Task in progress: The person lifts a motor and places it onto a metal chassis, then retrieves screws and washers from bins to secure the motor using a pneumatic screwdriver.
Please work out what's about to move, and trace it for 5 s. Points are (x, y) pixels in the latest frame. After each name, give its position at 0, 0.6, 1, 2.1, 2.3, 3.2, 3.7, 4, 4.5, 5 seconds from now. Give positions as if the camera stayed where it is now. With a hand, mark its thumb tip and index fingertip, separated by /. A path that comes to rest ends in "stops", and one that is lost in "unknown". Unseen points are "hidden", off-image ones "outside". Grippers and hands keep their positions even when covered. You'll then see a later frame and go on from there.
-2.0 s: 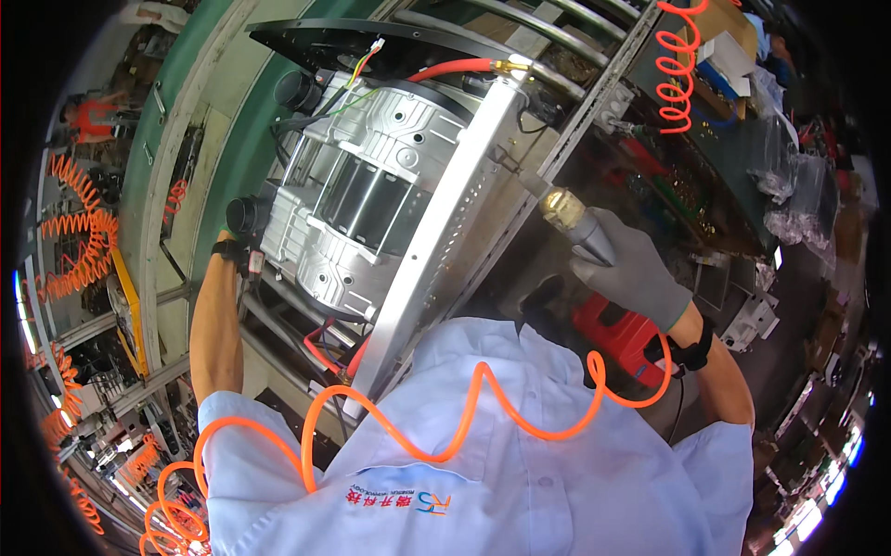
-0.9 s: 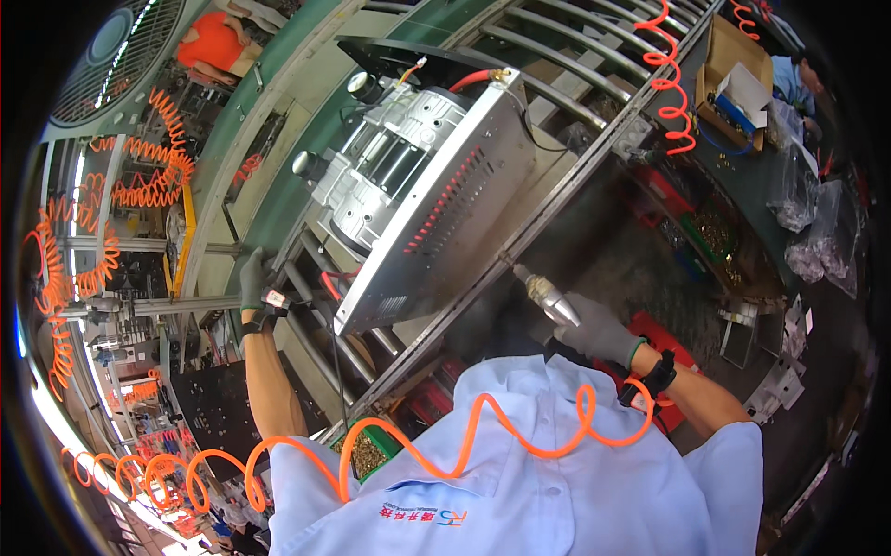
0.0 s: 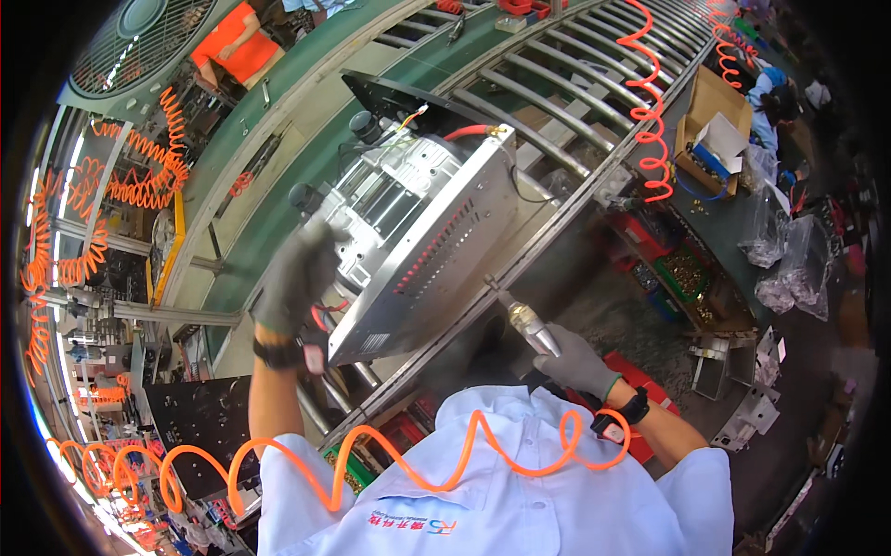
pneumatic screwdriver: (532, 328) (544, 313) (550, 262) (576, 239) (562, 233) (541, 238) (544, 241) (555, 251) (541, 254) (540, 257)
left hand: (325, 228)/(345, 238) (500, 252)/(518, 266) (508, 204)/(525, 220) (517, 198)/(538, 208) (499, 192)/(522, 198) (485, 197)/(512, 204) (487, 196)/(515, 204) (503, 210)/(524, 216) (500, 220)/(515, 227) (499, 220)/(515, 228)
right hand: (540, 360)/(540, 339) (556, 344)/(557, 335) (560, 300)/(564, 295) (589, 263)/(579, 257) (575, 231)/(572, 249) (552, 234)/(559, 268) (559, 235)/(557, 264) (565, 245)/(566, 272) (551, 250)/(556, 273) (547, 256)/(548, 278)

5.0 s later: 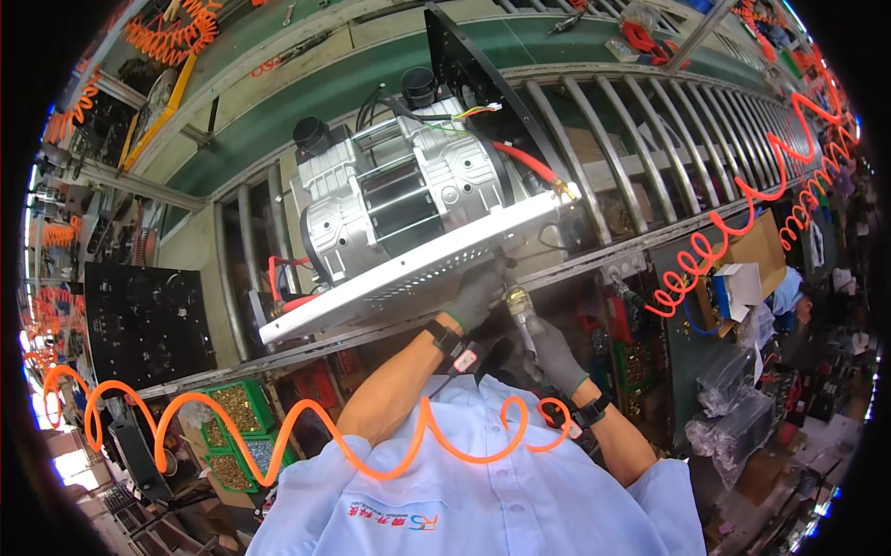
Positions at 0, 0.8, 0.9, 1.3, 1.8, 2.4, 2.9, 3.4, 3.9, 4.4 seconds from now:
pneumatic screwdriver: (523, 314) (527, 320) (527, 320) (528, 319) (525, 318) (529, 324) (498, 341) (412, 374) (314, 381) (292, 369)
left hand: (504, 254)/(515, 269) (497, 249)/(515, 266) (497, 249)/(516, 266) (504, 253)/(515, 268) (502, 254)/(515, 266) (505, 271)/(512, 279) (471, 314)/(482, 330) (396, 351)/(414, 354) (306, 371)/(307, 377) (283, 373)/(287, 377)
right hand: (531, 319)/(520, 335) (541, 321)/(524, 343) (536, 323)/(522, 344) (537, 319)/(530, 337) (531, 310)/(520, 335) (529, 328)/(527, 343) (498, 363)/(499, 363) (400, 375)/(408, 392) (336, 381)/(344, 378) (399, 352)/(404, 358)

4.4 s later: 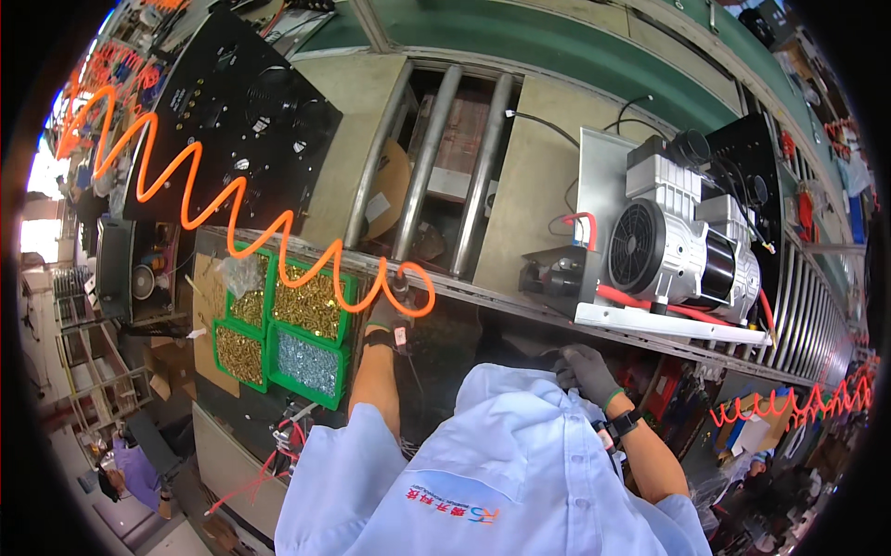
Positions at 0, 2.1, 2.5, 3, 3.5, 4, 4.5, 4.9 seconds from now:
silver and black compressor motor: (692, 247) (692, 247) (683, 256) (685, 264) (683, 267) (655, 271) (636, 270) (646, 266)
metal chassis with black end panel: (668, 320) (632, 324) (663, 336) (657, 358) stops
left hand: (382, 283)/(387, 290) (509, 251)/(510, 236) (491, 217)/(488, 206) (612, 131)/(604, 134) (631, 140)/(642, 160) (608, 123)/(621, 151) (605, 130)/(611, 148) (662, 142)/(657, 158)
right hand: (567, 350)/(560, 355) (787, 329)/(777, 319) (744, 246)/(732, 249) (741, 234)/(723, 237) (738, 245)/(723, 245) (720, 252)/(709, 253) (707, 272)/(701, 258) (709, 267)/(702, 252)

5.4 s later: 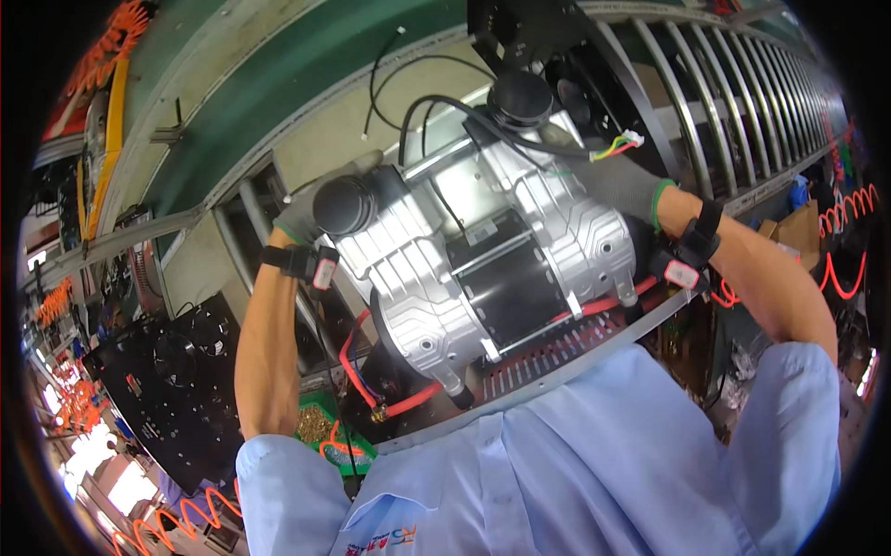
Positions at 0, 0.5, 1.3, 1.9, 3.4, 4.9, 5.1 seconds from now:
silver and black compressor motor: (490, 261) (491, 260) (509, 257) (517, 238) (500, 238) (519, 257) (524, 252)
left hand: (366, 157)/(386, 164) (365, 162)/(383, 167) (375, 190)/(385, 173) (377, 173)/(394, 162) (374, 178)/(397, 161) (376, 168)/(394, 171) (374, 164)/(393, 168)
right hand: (573, 177)/(558, 164) (379, 148)/(391, 138) (416, 180)/(405, 171) (463, 391)/(452, 396) (495, 421)/(474, 391) (436, 177)/(401, 154) (412, 174)/(414, 160)

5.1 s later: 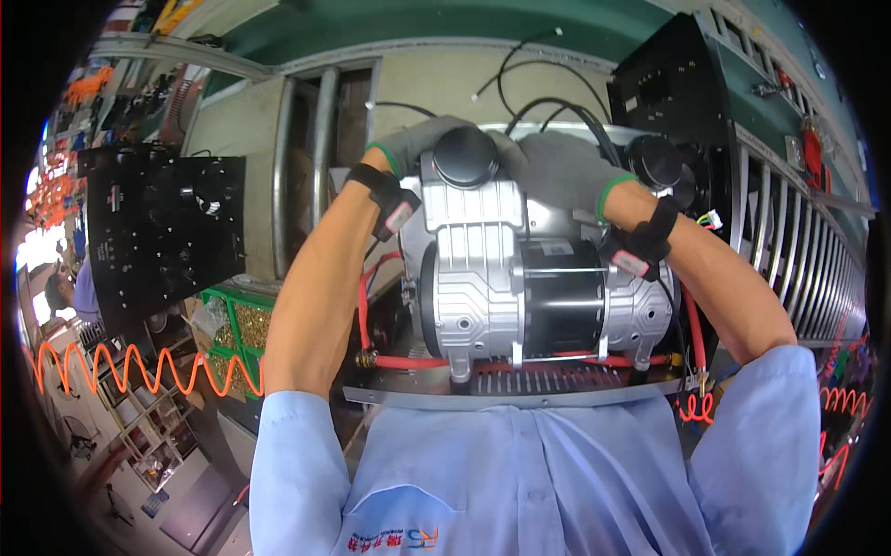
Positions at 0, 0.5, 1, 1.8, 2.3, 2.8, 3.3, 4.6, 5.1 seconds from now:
silver and black compressor motor: (547, 271) (640, 242) stops
metal chassis with black end panel: (529, 386) (529, 386) (501, 374) (591, 309) (578, 316) (583, 323) (583, 323) (583, 323) (599, 325)
beige pallet board: (432, 83) (432, 83) (432, 83) (419, 193) (405, 221) (424, 336) stops
left hand: (465, 128)/(476, 141) (280, 256)/(300, 240) (345, 333)/(353, 298) (435, 242)/(445, 229) (439, 242)/(441, 236) (426, 262)/(428, 260) (419, 270)/(421, 268) (378, 273)/(379, 273) (437, 313)/(437, 303)
right hand: (499, 155)/(502, 146) (566, 346)/(586, 293) (536, 383)/(575, 377) (599, 342)/(635, 345) (571, 354)/(593, 350) (445, 268)/(450, 256) (450, 257)/(452, 254) (426, 255)/(430, 251) (539, 292)/(537, 280)

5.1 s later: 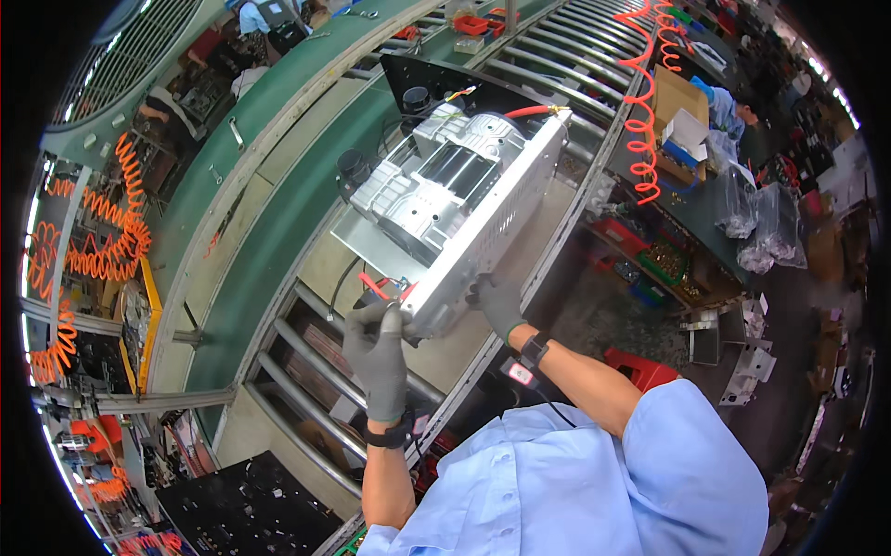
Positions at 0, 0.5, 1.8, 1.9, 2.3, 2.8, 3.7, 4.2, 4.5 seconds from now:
right hand: (479, 277)/(475, 278) (475, 284)/(470, 283) (475, 280)/(471, 284) (475, 278)/(470, 284) (475, 272)/(465, 286) (458, 280)/(457, 275) (470, 284)/(470, 275) (472, 283)/(474, 280) (474, 278)/(469, 284)

